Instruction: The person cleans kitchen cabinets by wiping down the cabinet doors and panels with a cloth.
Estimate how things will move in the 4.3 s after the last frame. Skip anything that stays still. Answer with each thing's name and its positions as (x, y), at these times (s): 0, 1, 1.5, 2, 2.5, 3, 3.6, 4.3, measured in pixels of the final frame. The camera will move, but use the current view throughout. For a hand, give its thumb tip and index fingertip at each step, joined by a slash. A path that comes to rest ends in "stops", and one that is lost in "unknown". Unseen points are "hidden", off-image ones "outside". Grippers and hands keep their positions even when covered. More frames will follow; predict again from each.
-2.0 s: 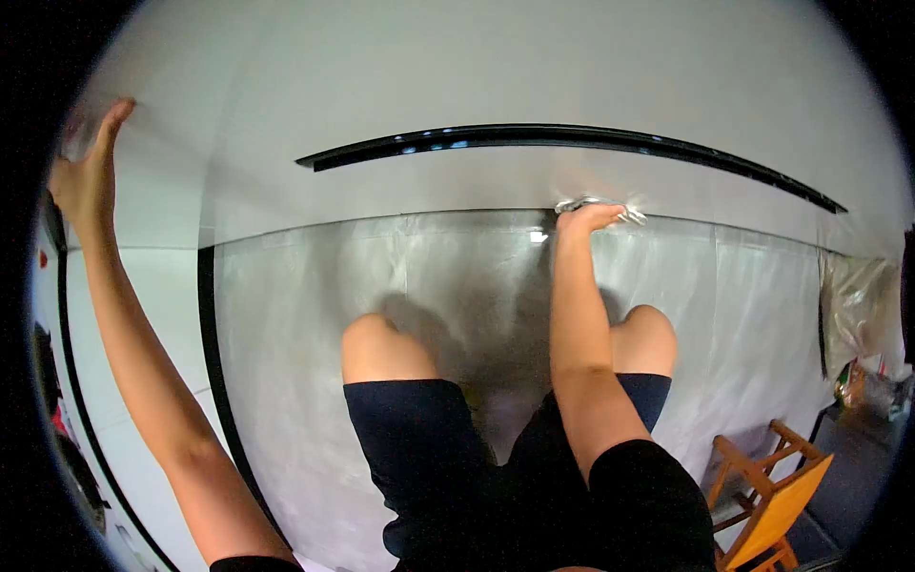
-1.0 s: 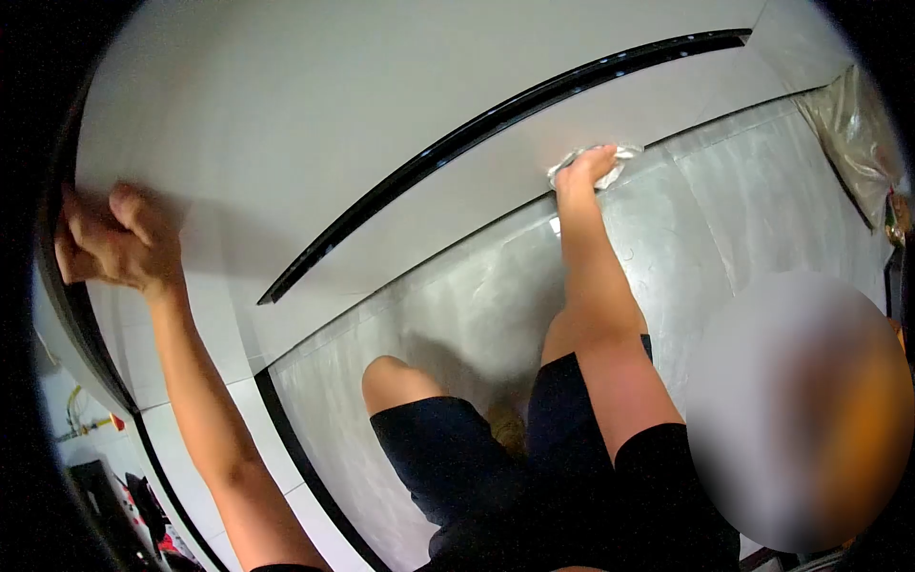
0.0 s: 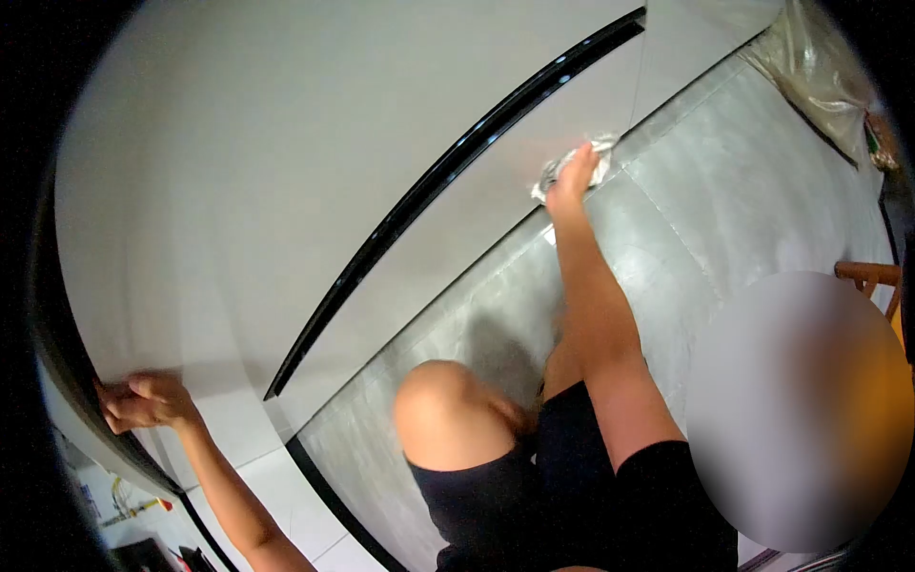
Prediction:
white cleaning cloth: (575, 169) hidden hidden hidden hidden hidden hidden outside

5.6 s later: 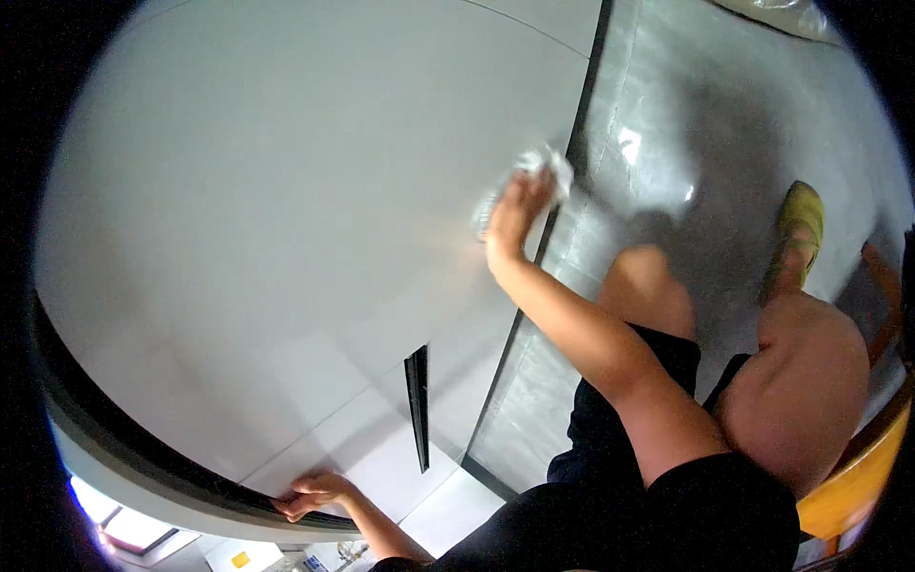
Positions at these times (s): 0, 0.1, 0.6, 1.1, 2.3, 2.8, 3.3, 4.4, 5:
white cleaning cloth: (529, 183) (475, 124) (575, 103) (561, 95) (561, 68) (313, 147) (575, 111) outside hidden
left hand: (290, 486)/(271, 500) (291, 486)/(272, 500) (290, 488)/(273, 498) (290, 488)/(270, 502) (291, 488)/(270, 500) (288, 486)/(269, 500) (291, 488)/(270, 500) (211, 445)/(171, 470) (278, 438)/(234, 484)
right hand: (516, 177)/(541, 166) (449, 164)/(482, 116) (566, 84)/(588, 78) (522, 101)/(552, 60) (523, 76)/(553, 46) (312, 245)/(276, 159) (565, 96)/(576, 95) (325, 27)/outside unknown

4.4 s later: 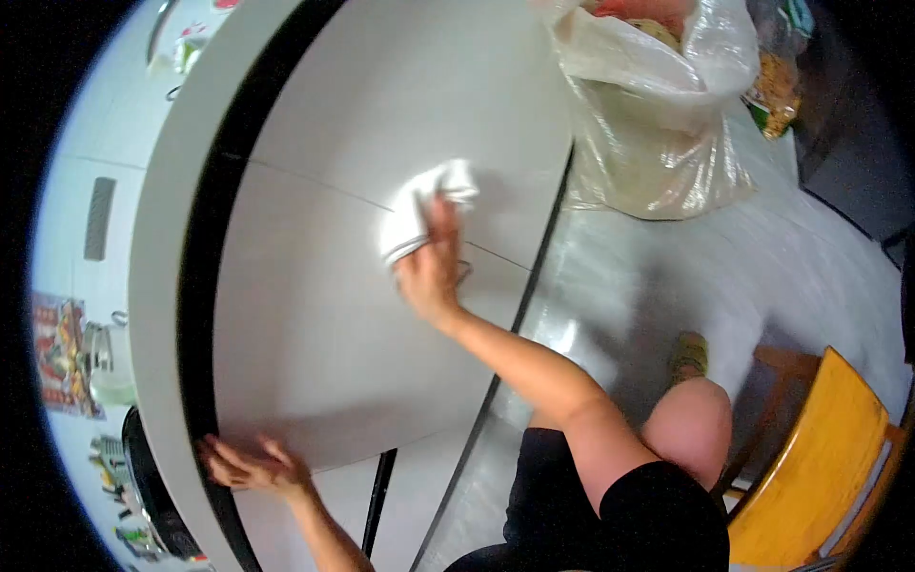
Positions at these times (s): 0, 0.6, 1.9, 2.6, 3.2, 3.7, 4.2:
white cleaning cloth: (426, 212) (362, 162) (282, 142) outside (844, 79) hidden hidden
large translucent plastic sack: (655, 107) (655, 107) (655, 107) (655, 107) (688, 83) hidden (864, 160)
left hand: (262, 432)/(216, 434) (287, 466)/(251, 474) (292, 459)/(245, 462) (289, 448)/(246, 460) (294, 471)/(237, 465) stops
right hand: (409, 248)/(425, 204) (336, 215)/(353, 156) (281, 165)/(276, 157) outside unknown

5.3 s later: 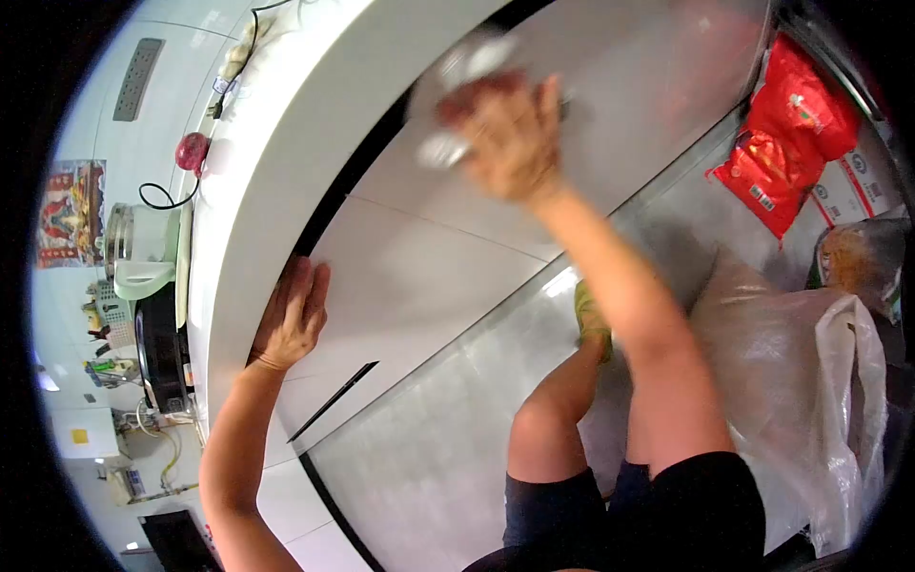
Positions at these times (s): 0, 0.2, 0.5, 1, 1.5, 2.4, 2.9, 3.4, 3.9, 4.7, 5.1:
white cleaning cloth: (472, 93) (642, 50) (488, 102) (618, 139) (503, 209) (602, 161) (649, 131) (664, 132) (478, 104) (672, 154) (681, 133)
left hand: (311, 297)/(319, 268) (315, 298)/(319, 267) (314, 295)/(322, 264) (307, 290)/(309, 266) (306, 296)/(301, 267) (312, 297)/(307, 266) (314, 303)/(305, 271) stops
right hand: (460, 147)/(459, 100) outside (441, 144)/(443, 101) (599, 142)/(627, 130) (482, 230)/(506, 205) (577, 176)/(602, 162) (623, 133)/(649, 132) (649, 135)/(658, 131) (466, 154)/(475, 105) (672, 148)/(678, 143) (677, 125)/(686, 127)

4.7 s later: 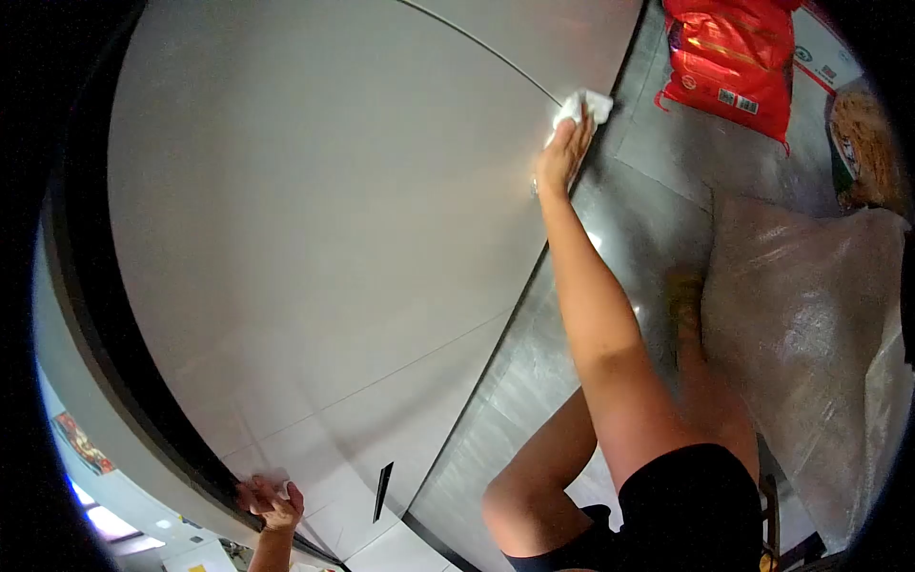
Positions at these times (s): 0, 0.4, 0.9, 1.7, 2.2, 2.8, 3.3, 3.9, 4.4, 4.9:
white cleaning cloth: (578, 122) (572, 85) outside hidden hidden hidden hidden hidden hidden hidden
red rice bag: (729, 60) (729, 60) (729, 60) (720, 3) (736, 30) hidden (842, 124) stops
left hand: (285, 485)/(259, 479) (283, 483)/(256, 476) (276, 479)/(260, 466) (285, 455)/(276, 443) (272, 475)/(261, 457) (271, 488)/(245, 470) (188, 373)/(120, 327) (227, 354)/(134, 316) (173, 326)/(109, 324) unknown
right hand: (571, 115)/(582, 98) (557, 80)/(577, 71) (481, 15)/outside unknown

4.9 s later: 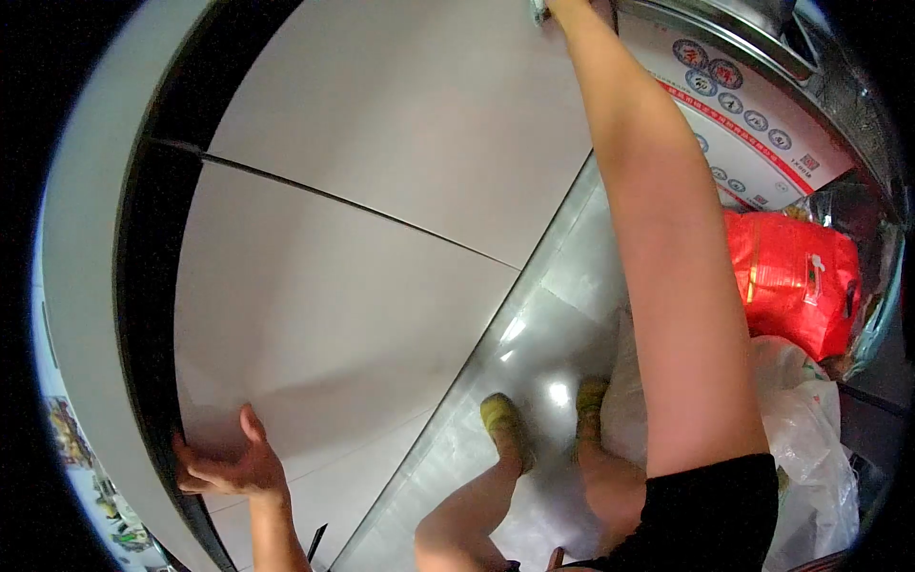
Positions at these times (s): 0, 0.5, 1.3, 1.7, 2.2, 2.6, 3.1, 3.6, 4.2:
white cleaning cloth: (305, 105) (331, 99) (417, 100) (540, 233) (535, 72) (560, 178) (585, 110) (513, 284) (425, 486)

